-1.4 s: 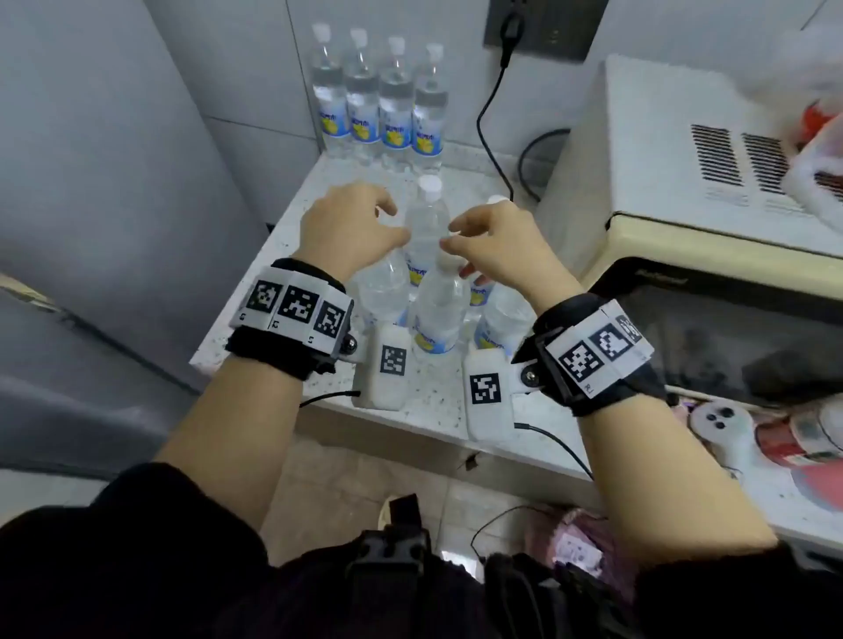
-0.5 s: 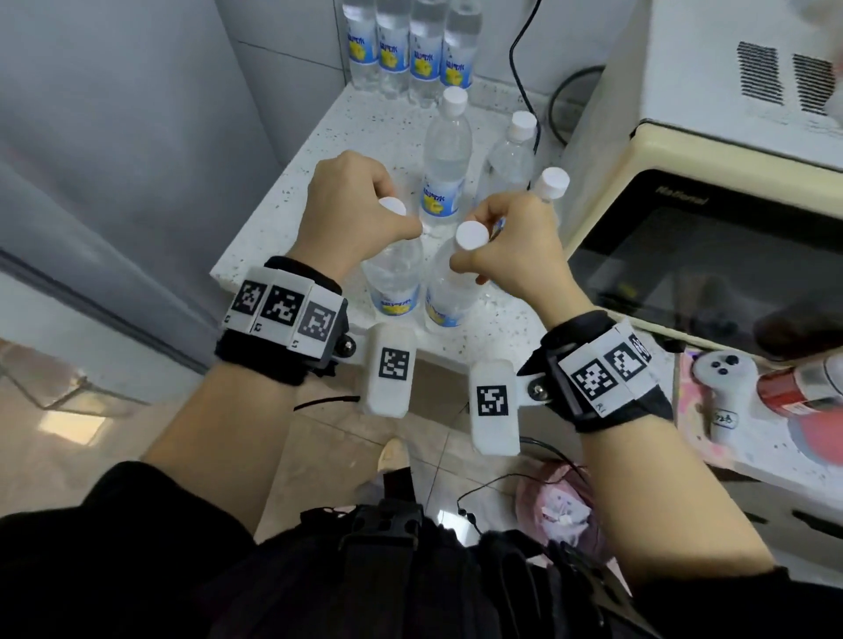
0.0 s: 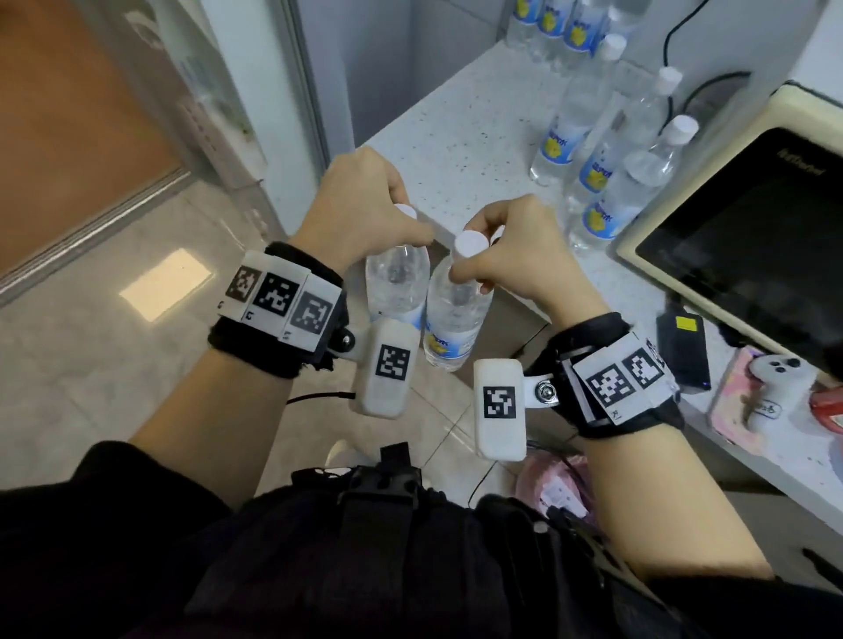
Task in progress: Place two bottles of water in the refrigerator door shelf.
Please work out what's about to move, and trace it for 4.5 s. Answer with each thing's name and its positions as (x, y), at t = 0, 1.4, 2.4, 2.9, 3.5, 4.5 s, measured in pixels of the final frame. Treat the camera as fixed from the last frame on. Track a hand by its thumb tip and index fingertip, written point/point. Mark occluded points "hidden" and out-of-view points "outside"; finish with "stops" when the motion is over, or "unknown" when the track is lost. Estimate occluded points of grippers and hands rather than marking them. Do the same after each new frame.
clear water bottle with white cap: (398, 279) (76, 40) (183, 104) (177, 97) stops
clear water bottle with white cap: (457, 303) (77, 37) (190, 126) (194, 122) (204, 126) (204, 126)
left hand: (421, 229)/(405, 219) outside (167, 71)/(162, 59) (138, 12)/(171, 59) (147, 98)/(172, 128) (577, 144)/(580, 148)
right hand: (449, 276)/(466, 257) outside (172, 103)/(164, 87) (148, 57)/(186, 99) (203, 199)/(216, 214) (589, 202)/(606, 194)

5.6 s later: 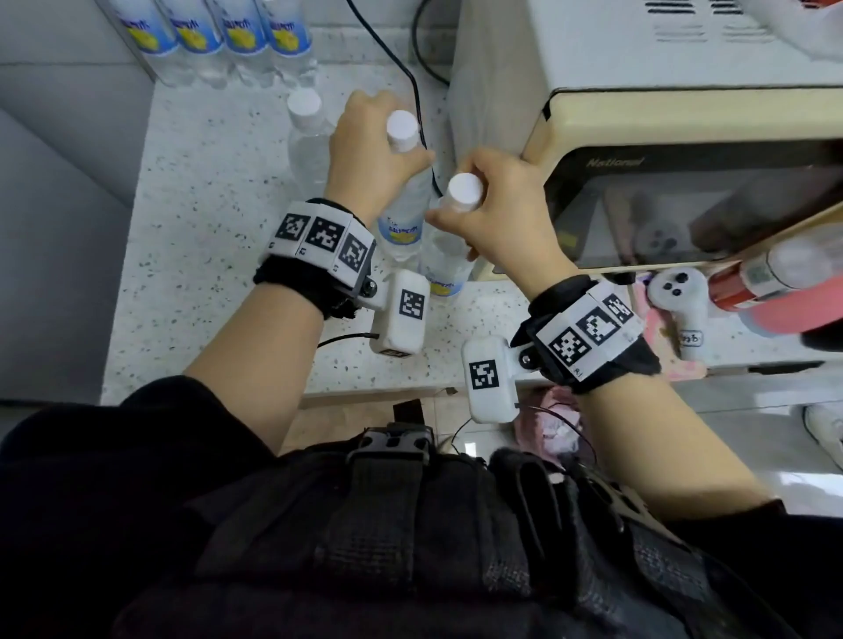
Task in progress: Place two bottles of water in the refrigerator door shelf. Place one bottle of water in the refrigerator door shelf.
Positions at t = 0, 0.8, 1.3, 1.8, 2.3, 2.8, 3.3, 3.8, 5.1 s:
clear water bottle with white cap: (403, 198) (320, 461) outside outside outside outside outside outside hidden
clear water bottle with white cap: (450, 244) (410, 451) outside outside outside outside outside outside hidden
left hand: (435, 152)/(406, 131) (314, 514)/(286, 507) outside outside outside outside outside outside outside
right hand: (425, 212)/(461, 194) (367, 509)/(393, 486) outside outside unknown

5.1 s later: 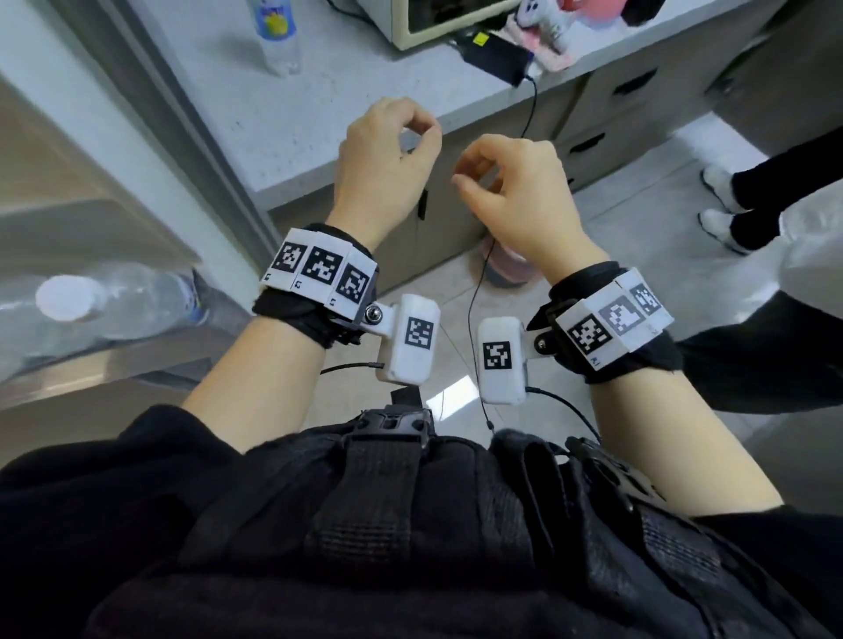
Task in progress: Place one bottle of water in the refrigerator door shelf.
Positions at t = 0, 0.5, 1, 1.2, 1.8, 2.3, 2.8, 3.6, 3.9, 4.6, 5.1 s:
clear water bottle with white cap: (275, 24) (275, 24) (275, 24) (275, 24) (292, 33) (320, 173) (174, 470) outside outside outside outside
left hand: (435, 127)/(437, 137) outside/(408, 2) outside outside outside (345, 45)/(322, 61) (110, 469)/(75, 503) outside outside outside outside
right hand: (461, 173)/(458, 173) (449, 15)/(446, 14) outside outside outside (381, 152)/(347, 127) (228, 506)/(174, 473) outside outside outside outside

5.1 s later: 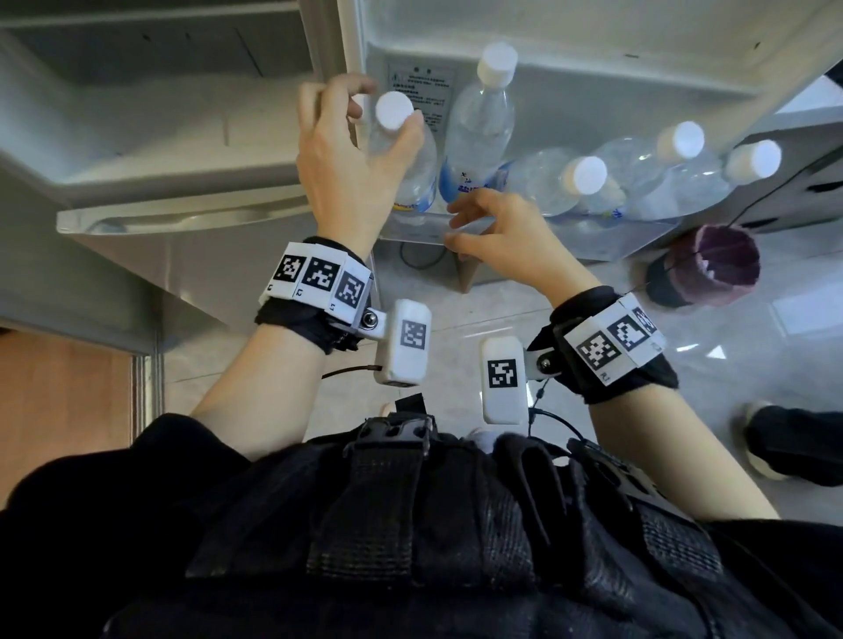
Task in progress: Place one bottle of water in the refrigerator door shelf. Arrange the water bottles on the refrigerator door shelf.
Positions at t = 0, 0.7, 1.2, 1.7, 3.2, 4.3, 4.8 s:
clear water bottle with white cap: (635, 169) (635, 169) (635, 169) (635, 169) (635, 169) (631, 128) (618, 142)
clear water bottle with white cap: (698, 184) (698, 184) (691, 184) (670, 190) (665, 170) (682, 131) (681, 140)
clear water bottle with white cap: (547, 181) (547, 181) (560, 186) (565, 156) (577, 105) stops
clear water bottle with white cap: (404, 158) (417, 159) (417, 159) (417, 159) (427, 157) (399, 113) (399, 113)
left hand: (415, 116)/(381, 99) (600, 236)/(592, 218) (600, 190)/(583, 146) (604, 128)/(612, 64) (468, 127)/(425, 112) (685, 76)/(659, 44) (679, 102)/(643, 76)
right hand: (444, 233)/(449, 208) (641, 311)/(638, 290) (726, 189)/(779, 145) (703, 168)/(749, 141) (688, 151)/(715, 116) (706, 95)/(737, 84) (712, 101)/(730, 88)

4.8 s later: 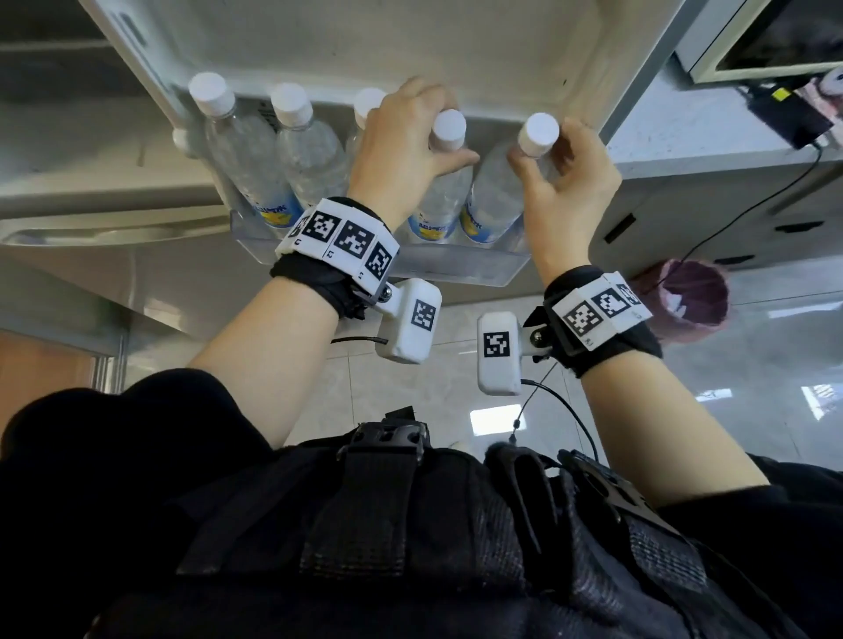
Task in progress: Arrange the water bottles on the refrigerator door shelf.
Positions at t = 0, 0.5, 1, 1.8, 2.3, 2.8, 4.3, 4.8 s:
clear water bottle with white cap: (441, 187) (443, 208) (440, 216) (412, 221) stops
clear water bottle with white cap: (502, 188) (500, 212) (498, 221) (501, 199) stops
clear water bottle with white cap: (311, 155) (311, 155) (311, 155) (309, 179) (307, 184) (298, 196) (305, 200) (305, 200)
clear water bottle with white cap: (364, 138) (364, 138) (364, 138) (357, 180) (349, 185) (355, 205) (363, 205) (363, 205)
clear water bottle with white cap: (246, 155) (246, 155) (246, 155) (246, 155) (246, 155) (246, 155) (251, 186) (233, 169)
left hand: (481, 153)/(449, 126) (478, 162)/(461, 134) (489, 172)/(451, 137) (330, 140)/(297, 104) (321, 141)/(293, 123) (315, 156)/(301, 149) (237, 130)/(212, 113) (319, 113)/(319, 126)
right hand: (514, 153)/(540, 141) (514, 178)/(528, 144) (495, 177)/(518, 159) (352, 135)/(381, 96) (340, 126)/(373, 107) (344, 153)/(375, 141) (293, 165)/(293, 100) (416, 161)/(407, 143)

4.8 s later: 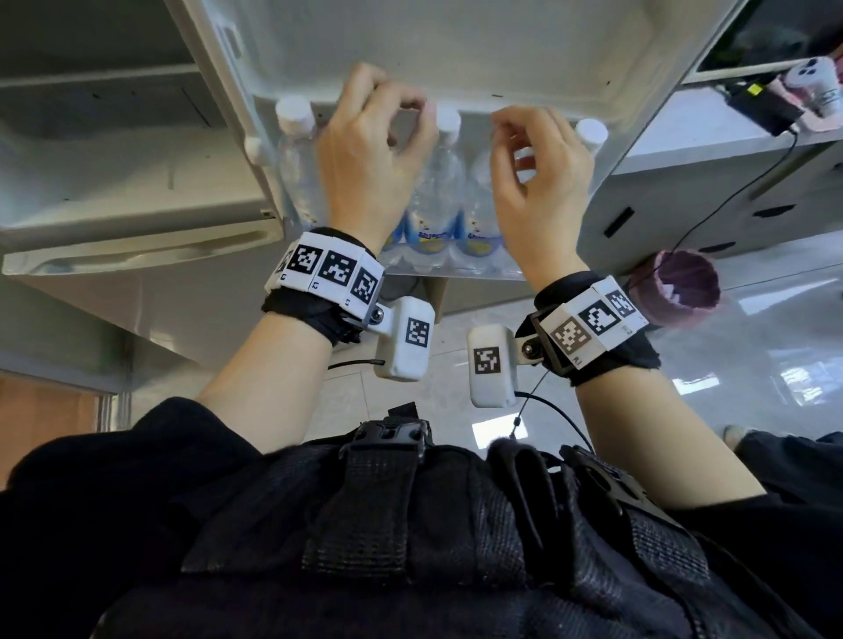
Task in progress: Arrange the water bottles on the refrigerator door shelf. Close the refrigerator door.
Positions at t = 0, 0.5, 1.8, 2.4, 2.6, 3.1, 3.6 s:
grey refrigerator door: (448, 59) (448, 59) (510, 221) (251, 306) (192, 296) (62, 209) (82, 130)
left hand: (424, 102)/(416, 116) (686, 110)/(679, 110) (763, 205)/(701, 209) (309, 575)/outside (110, 629)/outside outside outside
right hand: (511, 139)/(498, 126) (721, 125)/(722, 102) (701, 239)/(722, 232) (343, 531)/(341, 535) (199, 542)/(178, 555) outside outside

